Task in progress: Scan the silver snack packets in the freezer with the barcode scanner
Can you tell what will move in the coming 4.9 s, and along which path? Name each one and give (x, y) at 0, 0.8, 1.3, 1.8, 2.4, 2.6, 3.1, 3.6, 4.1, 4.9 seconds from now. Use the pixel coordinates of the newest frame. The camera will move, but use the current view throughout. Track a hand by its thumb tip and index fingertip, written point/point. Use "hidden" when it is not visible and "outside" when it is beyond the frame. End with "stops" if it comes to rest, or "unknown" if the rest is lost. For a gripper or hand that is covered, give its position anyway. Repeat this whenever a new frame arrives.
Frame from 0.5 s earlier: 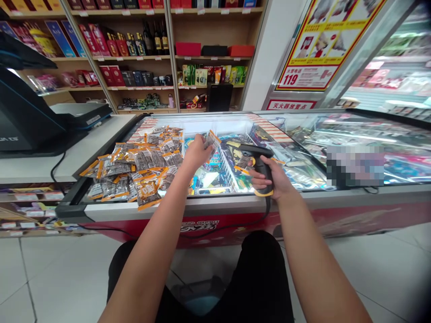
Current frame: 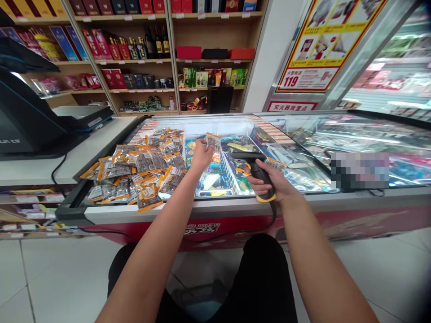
black and yellow barcode scanner: (256, 167) (271, 161) (296, 156) (280, 158) (264, 162) (262, 163) (269, 161) (270, 160) (268, 162) (260, 165)
silver snack packet with orange ends: (213, 142) (237, 161) (266, 164) (255, 158) hidden hidden hidden hidden hidden hidden
silver snack packet with orange ends: hidden (186, 180) (186, 180) (189, 182) (219, 150) (219, 152) (224, 159) (248, 166) stops
silver snack packet with orange ends: hidden (173, 188) (173, 188) (173, 188) (173, 188) (173, 188) (173, 188) (173, 188) (178, 186) (216, 149)
left hand: (211, 146)/(207, 142) (232, 172)/(234, 164) (264, 172)/(260, 156) (180, 185)/(188, 173) (221, 157)/(219, 154) (220, 160)/(218, 157) (224, 162)/(219, 150) (238, 182)/(242, 168) (169, 188)/(181, 178) (218, 158)/(212, 145)
right hand: (255, 161)/(249, 173) (271, 155)/(267, 160) (307, 158)/(298, 157) (281, 154)/(276, 158) (263, 156)/(257, 167) (262, 158)/(256, 169) (267, 155)/(261, 163) (268, 154)/(263, 162) (266, 156)/(261, 163) (260, 160)/(254, 170)

